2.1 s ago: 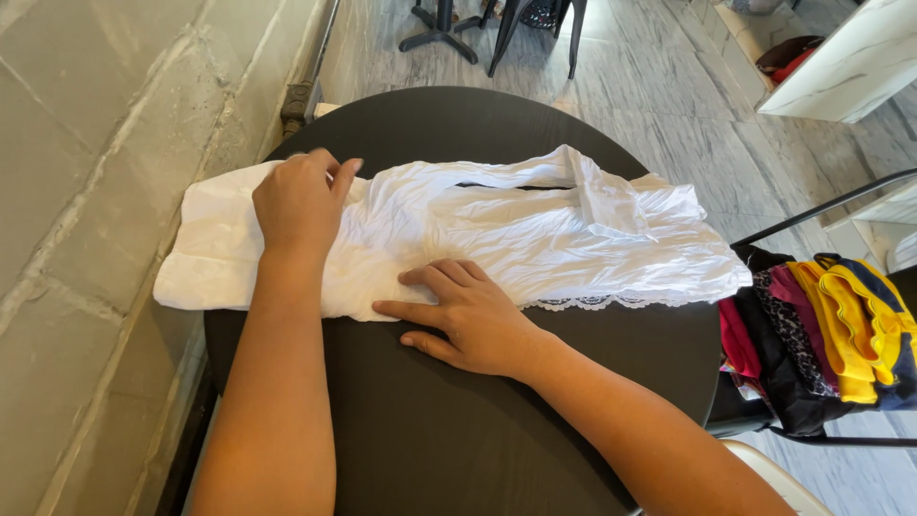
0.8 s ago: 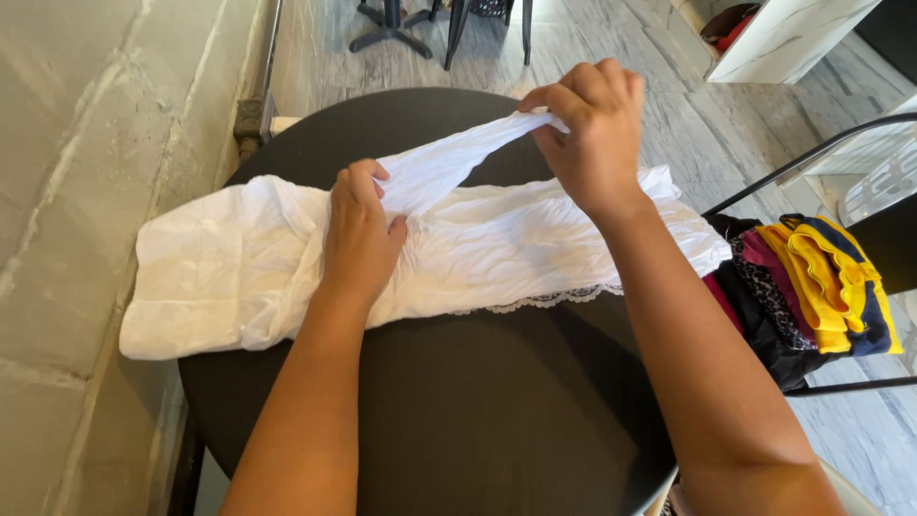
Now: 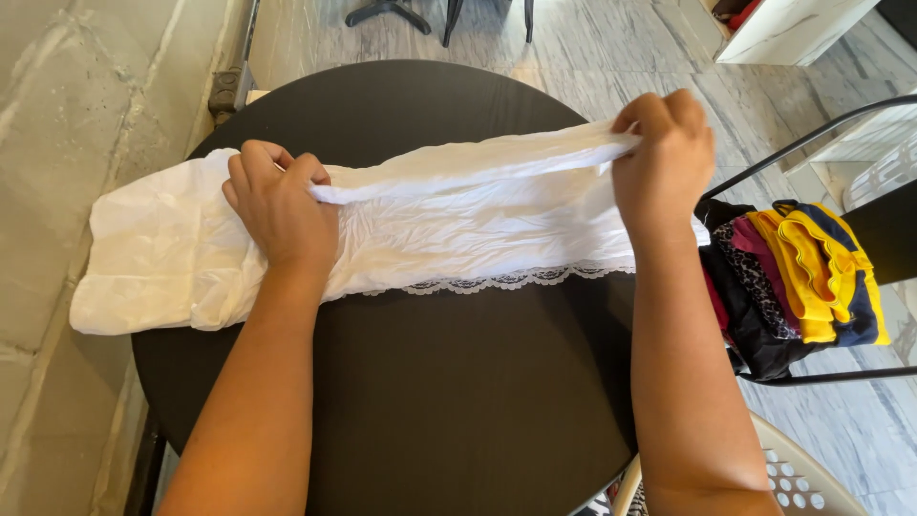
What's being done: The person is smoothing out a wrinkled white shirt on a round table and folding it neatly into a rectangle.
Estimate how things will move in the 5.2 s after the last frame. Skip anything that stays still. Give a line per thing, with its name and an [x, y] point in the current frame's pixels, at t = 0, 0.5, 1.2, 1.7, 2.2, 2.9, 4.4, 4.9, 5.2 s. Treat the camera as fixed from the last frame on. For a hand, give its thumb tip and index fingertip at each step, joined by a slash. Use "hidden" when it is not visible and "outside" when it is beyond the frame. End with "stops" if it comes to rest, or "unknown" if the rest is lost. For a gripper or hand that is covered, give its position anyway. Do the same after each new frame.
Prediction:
white lace-trimmed shirt: [401, 224] [403, 230] [400, 231] [399, 235] [366, 232] [379, 229] stops
left hand: [315, 180]/[315, 196] [326, 202]/[333, 192] [342, 210]/[352, 202] [398, 162]/[387, 173] [469, 235]/[474, 193] [316, 197]/[347, 184] [469, 201]/[478, 159] [456, 217]/[419, 178] [448, 219]/[409, 176]
right hand: [645, 137]/[629, 136] [648, 203]/[631, 173] [617, 186]/[611, 176] [604, 226]/[585, 205] [695, 166]/[661, 127] [655, 152]/[626, 147] [463, 221]/[495, 191] [533, 210]/[563, 176] [566, 210]/[568, 181]

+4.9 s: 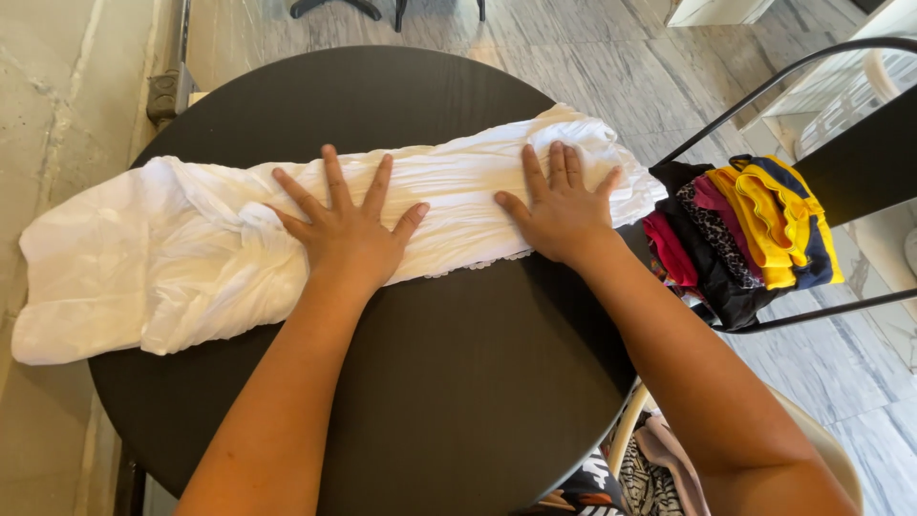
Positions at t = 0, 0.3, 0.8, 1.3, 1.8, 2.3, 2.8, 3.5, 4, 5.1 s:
white lace-trimmed shirt: [344, 226] [346, 223] [343, 224] [354, 223] [354, 222] [352, 220] [358, 226] [352, 232] [307, 220] [317, 269]
left hand: [422, 202]/[381, 165] [414, 205]/[370, 164] [389, 219]/[368, 162] [324, 187]/[286, 164] [283, 187]/[257, 167] [276, 189]/[253, 162] [291, 190]/[256, 170] [461, 210]/[451, 154] [392, 188]/[364, 144] [409, 254]/[400, 210]
right hand: [499, 187]/[527, 150] [533, 184]/[532, 155] [369, 191]/[379, 160] [477, 165]/[498, 129] [499, 162]/[516, 124] [284, 216]/[285, 185] [492, 164]/[509, 132] [508, 151]/[513, 123] [534, 152]/[520, 180] [528, 124]/[588, 92]

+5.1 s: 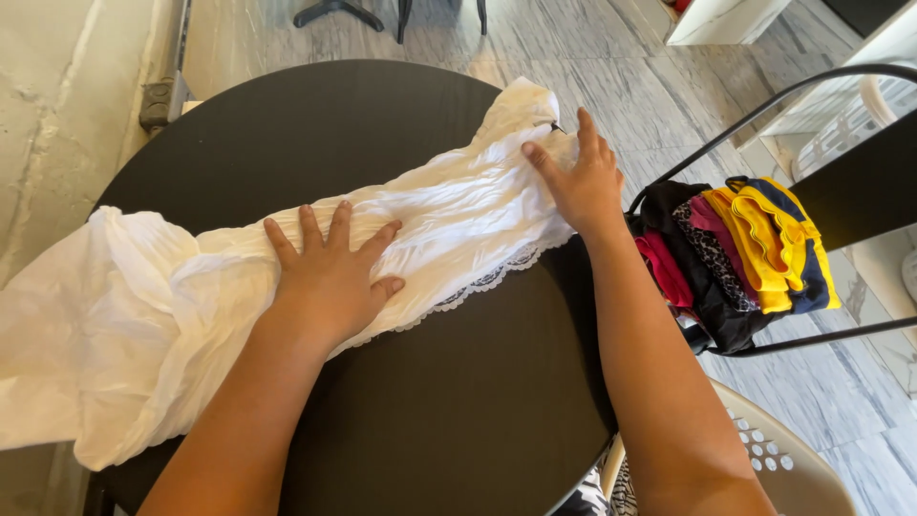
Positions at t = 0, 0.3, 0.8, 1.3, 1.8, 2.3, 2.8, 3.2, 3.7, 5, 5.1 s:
white lace-trimmed shirt: [301, 287] [299, 286] [301, 282] [299, 284] [305, 280] [319, 274] [316, 278] [346, 274] [319, 269] stops
left hand: [396, 274]/[389, 227] [394, 272]/[386, 226] [401, 220]/[390, 176] [473, 269]/[450, 152] [471, 263]/[462, 248] [492, 257]/[481, 241] [536, 177]/[499, 115] [387, 210]/[377, 166] [274, 249]/[296, 235] [408, 208]/[398, 190] [407, 208]/[398, 190]
right hand: [521, 145]/[583, 113] [505, 165]/[537, 151] [545, 162]/[563, 145] [491, 209]/[496, 191] [597, 135]/[550, 129] [518, 170]/[513, 156] [622, 148]/[617, 143] [533, 170]/[522, 157] [549, 201]/[539, 181] [537, 145]/[545, 153] [558, 137]/[571, 129]

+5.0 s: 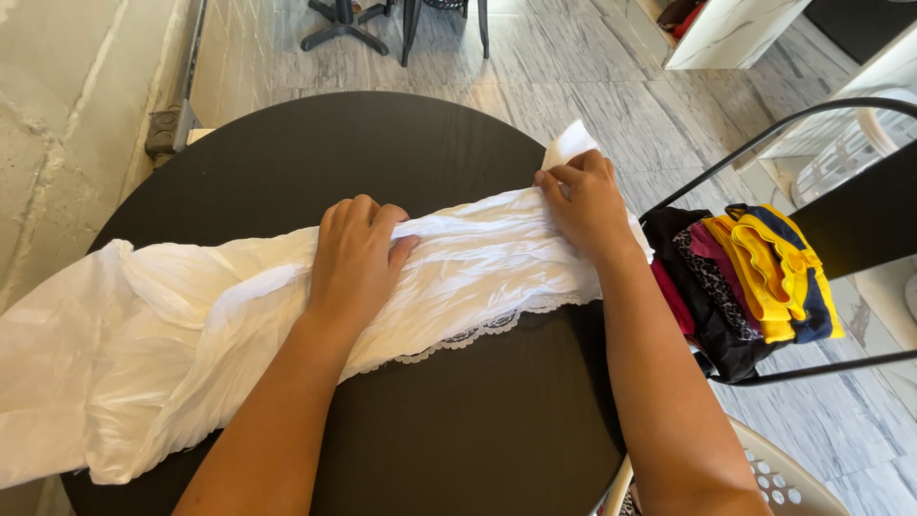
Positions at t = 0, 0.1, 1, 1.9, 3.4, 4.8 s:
white lace-trimmed shirt: [315, 304] [318, 303] [308, 305] [315, 303] [319, 321] [235, 319]
left hand: [408, 240]/[398, 223] [407, 240]/[397, 222] [409, 243]/[401, 221] [481, 294]/[463, 231] [333, 244]/[399, 180] [298, 282]/[341, 250]
right hand: [536, 177]/[544, 184] [557, 169]/[570, 161] [581, 148]/[594, 93] [529, 212]/[595, 177] [394, 113]/[443, 90] [370, 275]/[351, 204]

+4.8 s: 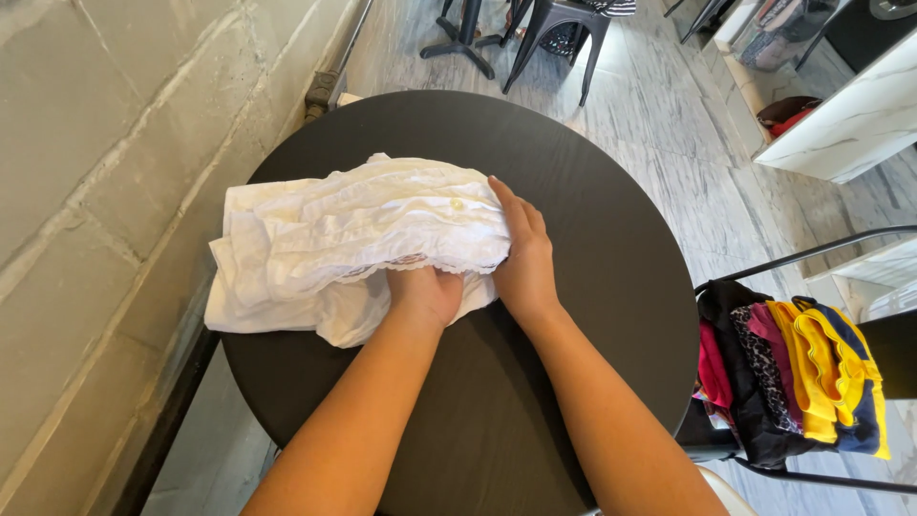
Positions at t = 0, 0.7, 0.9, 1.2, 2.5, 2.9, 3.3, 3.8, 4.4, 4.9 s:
white lace-trimmed shirt: [365, 241] [439, 245] [443, 243] [448, 243] [446, 203] [444, 205] [447, 203] [452, 206] [447, 232] [453, 234]
left hand: [414, 230]/[451, 218] [546, 288]/[519, 270] [568, 324]/[598, 303] [487, 277]/[486, 181] [518, 242]/[527, 175] [488, 213]/[521, 185] [475, 252]/[516, 227] [473, 224]/[448, 174] [456, 275]/[452, 189] [456, 205]/[428, 175]
right hand: [484, 237]/[493, 175] [559, 224]/[564, 179] [588, 244]/[570, 184] [571, 240]/[549, 201] [552, 225]/[541, 201] [542, 241]/[536, 204] [528, 242]/[535, 208] [503, 220]/[515, 185] [559, 220]/[564, 214] [532, 220]/[541, 206]

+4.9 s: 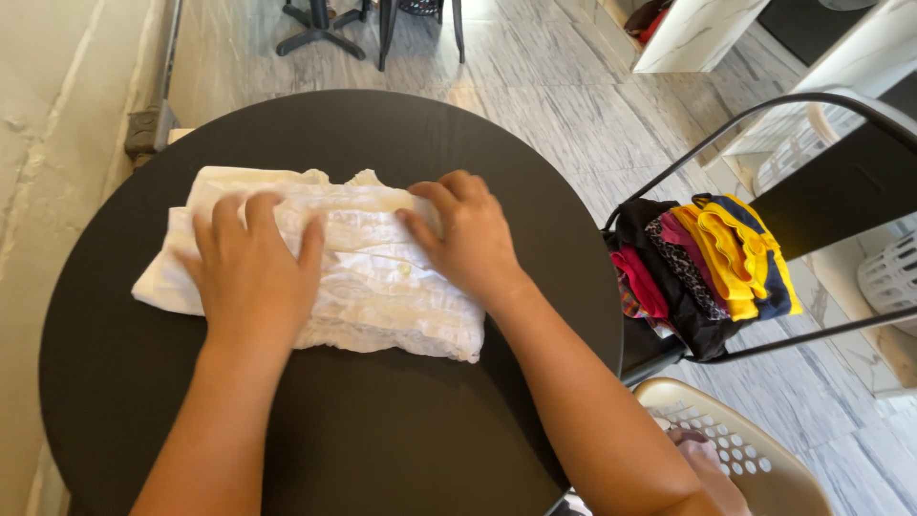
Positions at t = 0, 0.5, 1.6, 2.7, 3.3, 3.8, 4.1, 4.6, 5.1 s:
white lace-trimmed shirt: [327, 258] [336, 258] [366, 265] [365, 263] [360, 266] [385, 297] stops
left hand: [320, 225]/[275, 201] [305, 259]/[291, 204] [180, 232]/[179, 242] [324, 240]/[314, 211] [381, 234]/[344, 196] [384, 286]/[369, 239] [382, 286]/[369, 232] stops
right hand: [408, 214]/[414, 195] [429, 241]/[435, 243] [381, 241]/[377, 210] [370, 188]/[381, 183] [367, 197]/[367, 204] [408, 199]/[395, 188] [384, 204]/[376, 200] [376, 206]/[381, 200] [391, 200]/[402, 171]

